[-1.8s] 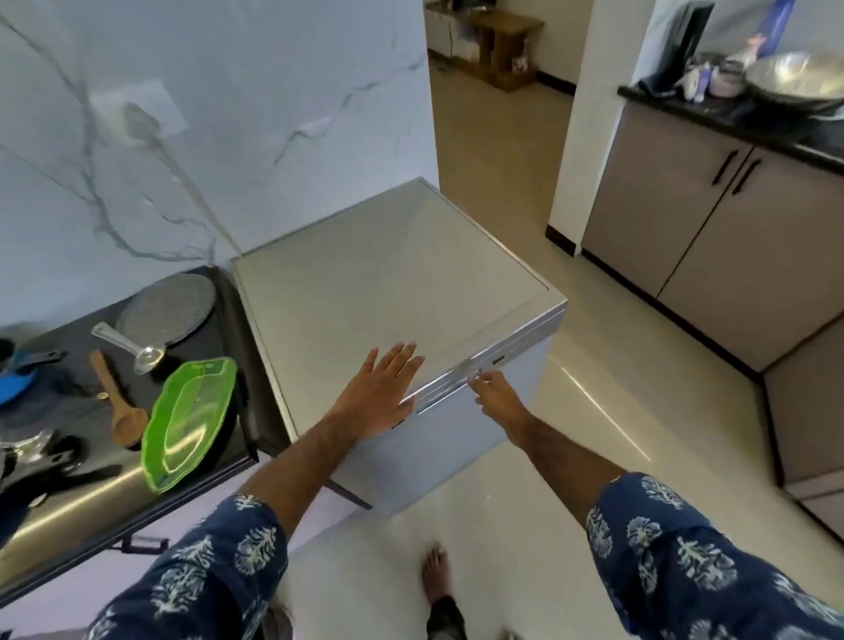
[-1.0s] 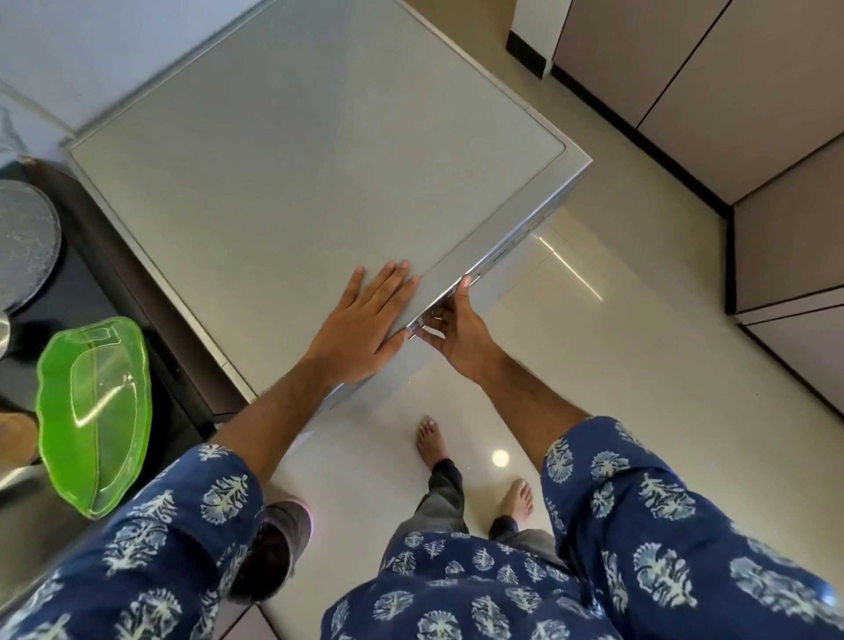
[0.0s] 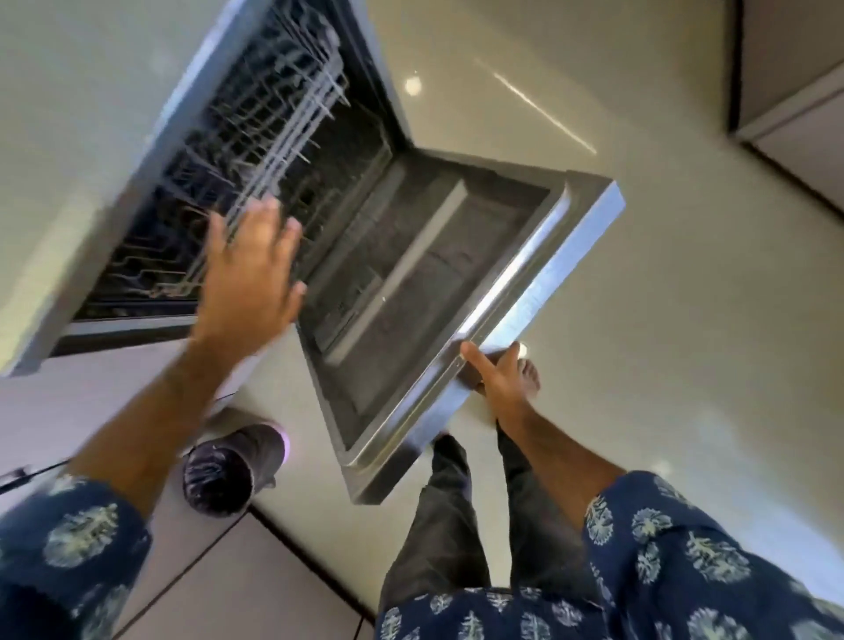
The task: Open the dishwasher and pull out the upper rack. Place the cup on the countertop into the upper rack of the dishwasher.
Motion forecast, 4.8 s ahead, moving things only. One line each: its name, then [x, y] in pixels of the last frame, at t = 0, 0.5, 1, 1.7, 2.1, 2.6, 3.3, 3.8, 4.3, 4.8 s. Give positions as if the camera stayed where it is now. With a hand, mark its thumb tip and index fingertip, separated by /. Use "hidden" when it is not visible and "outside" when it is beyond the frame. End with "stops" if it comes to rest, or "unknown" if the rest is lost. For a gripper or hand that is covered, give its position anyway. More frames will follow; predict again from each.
silver dishwasher door: [435, 301] [462, 311] [449, 296] [422, 329] stops
grey wire upper rack: [257, 145] [257, 145] [257, 145] [257, 145] [257, 145] [240, 149] [315, 239] [372, 261] [363, 241] [363, 241]
left hand: [300, 281]/[284, 217] [506, 422]/[522, 386] [510, 404]/[524, 376] [391, 321]/[395, 279] [135, 195]/[90, 95] [148, 207]/[103, 123] [119, 217]/[113, 133] [151, 277]/[112, 173] [191, 292]/[126, 203] [111, 495]/outside
right hand: [466, 347]/[484, 350] [526, 382]/[565, 344] [534, 375]/[545, 338] [426, 303]/[418, 273] [266, 246]/[215, 187] [266, 210]/[245, 190] [385, 311]/[387, 304] [458, 367]/[454, 349] [451, 355]/[437, 324] [207, 359]/[124, 276]

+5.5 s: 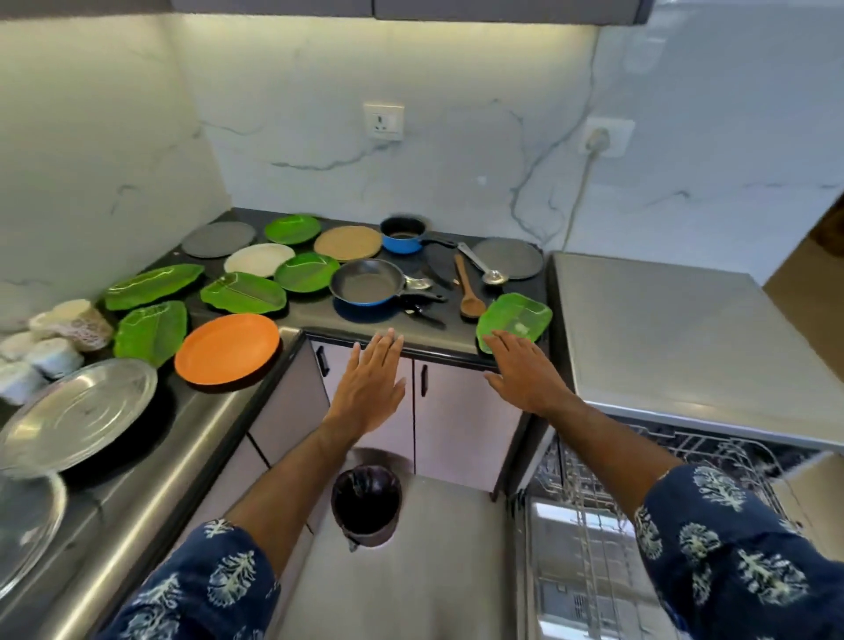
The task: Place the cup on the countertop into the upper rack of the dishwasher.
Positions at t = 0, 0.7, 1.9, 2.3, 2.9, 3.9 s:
small white patterned cup: [18, 383] [18, 383] outside outside outside [567, 386]
small white patterned cup: [55, 356] [55, 356] outside outside [1, 302] [614, 459]
left hand: [402, 379]/[396, 337] [275, 334]/[262, 304] outside outside outside [563, 407]/[562, 377]
right hand: [486, 375]/[488, 336] [332, 306]/[325, 282] [5, 383]/outside outside [30, 329]/[40, 311] [617, 458]/[604, 455]

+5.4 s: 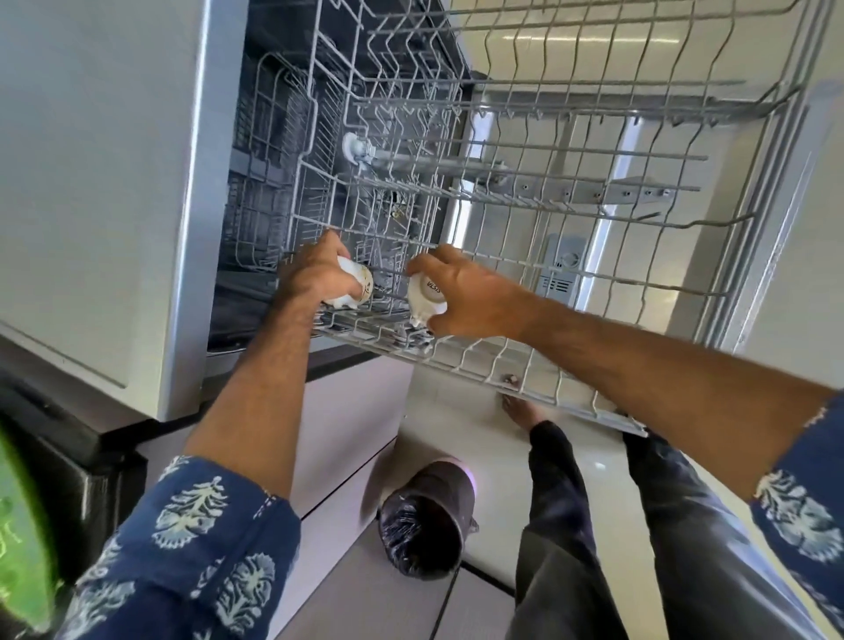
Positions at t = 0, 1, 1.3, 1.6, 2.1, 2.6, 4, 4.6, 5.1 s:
small white patterned cup: [348, 284] [354, 285] [347, 284] [343, 284] [329, 292] [334, 296] [341, 285] stops
small white patterned cup: [427, 296] [383, 290] [387, 292] [387, 293] [384, 296] [394, 297] stops
left hand: [360, 303]/[346, 262] [341, 269]/[341, 238] [346, 310]/[342, 270] [341, 313]/[318, 265] [353, 330]/[306, 310] [349, 327]/[297, 315] [362, 345]/[302, 325] outside outside
right hand: [436, 326]/[409, 267] [390, 319]/[366, 264] [389, 310]/[371, 268] [388, 308]/[372, 267] [386, 319]/[367, 274] [363, 308]/[309, 285] [372, 312]/[334, 262] outside outside

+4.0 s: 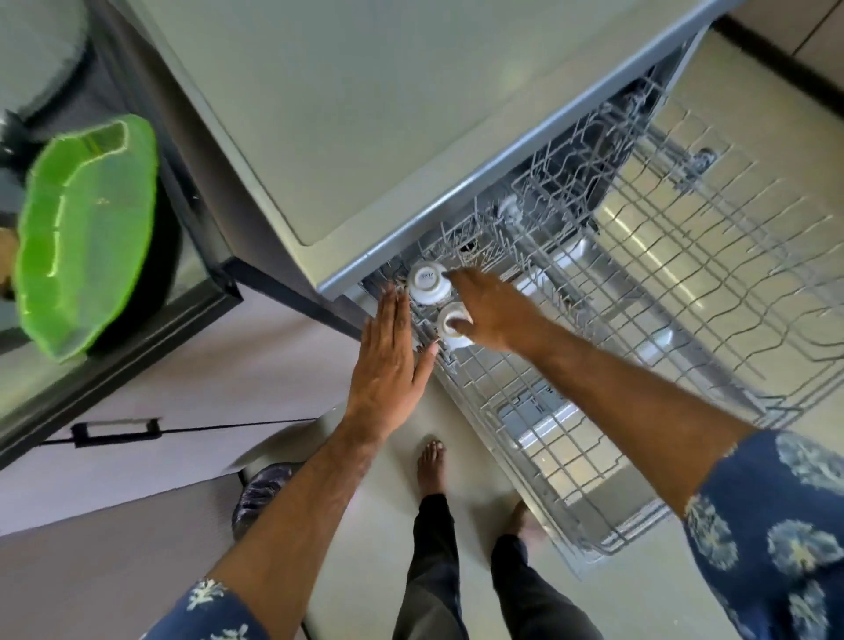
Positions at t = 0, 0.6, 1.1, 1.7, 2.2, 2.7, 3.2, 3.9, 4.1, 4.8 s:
cream mug with red flowers: hidden hidden hidden outside outside hidden hidden outside [610, 513] [506, 350]
small white patterned cup: hidden hidden outside outside outside outside outside outside [361, 508] [448, 352]
left hand: [433, 343]/[400, 294] outside outside outside outside outside outside outside/[138, 587] [402, 537]/[353, 433] [463, 376]/[421, 315]
right hand: [450, 326]/[450, 270] [130, 594]/[75, 494] outside outside outside outside unknown

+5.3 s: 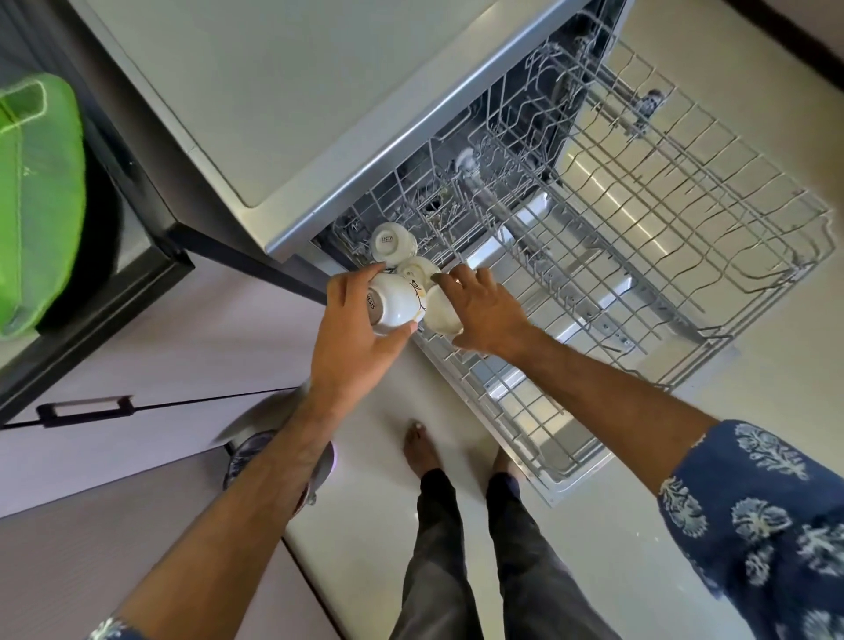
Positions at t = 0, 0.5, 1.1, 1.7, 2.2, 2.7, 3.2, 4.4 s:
cream mug with red flowers: [444, 309] [453, 309] [463, 310] [460, 308] [449, 308] stops
small white patterned cup: [394, 302] [499, 321] [489, 350] [481, 350] [486, 352] stops
left hand: [416, 327]/[381, 266] [508, 359]/[498, 253] [440, 328]/[467, 298] [441, 335]/[466, 298] [437, 380]/[432, 331] outside outside outside
right hand: [456, 345]/[439, 273] [504, 360]/[499, 289] [501, 378]/[491, 319] [489, 377]/[483, 326] [498, 378]/[491, 332] outside outside outside

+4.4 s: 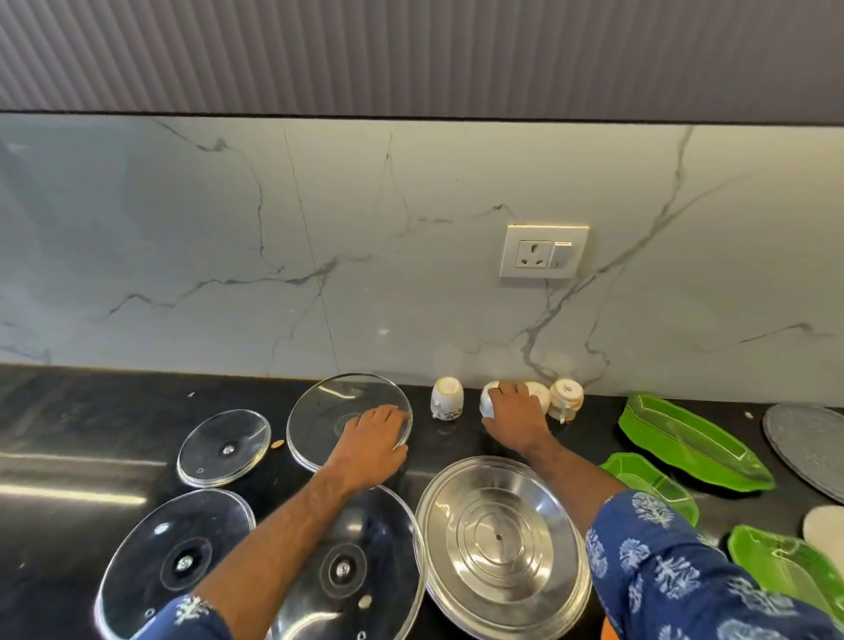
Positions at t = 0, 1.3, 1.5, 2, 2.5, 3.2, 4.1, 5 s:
small white cup with pink print: [493, 400] [573, 522] [574, 574] outside hidden hidden hidden hidden
small white cup with floral print: [447, 399] [450, 402] [474, 397] outside hidden hidden hidden hidden
left hand: [405, 442]/[404, 410] [445, 415]/[458, 384] [473, 415]/[477, 378] outside unknown
right hand: [484, 417]/[493, 393] [616, 513]/[565, 504] [617, 568]/[569, 545] outside unknown

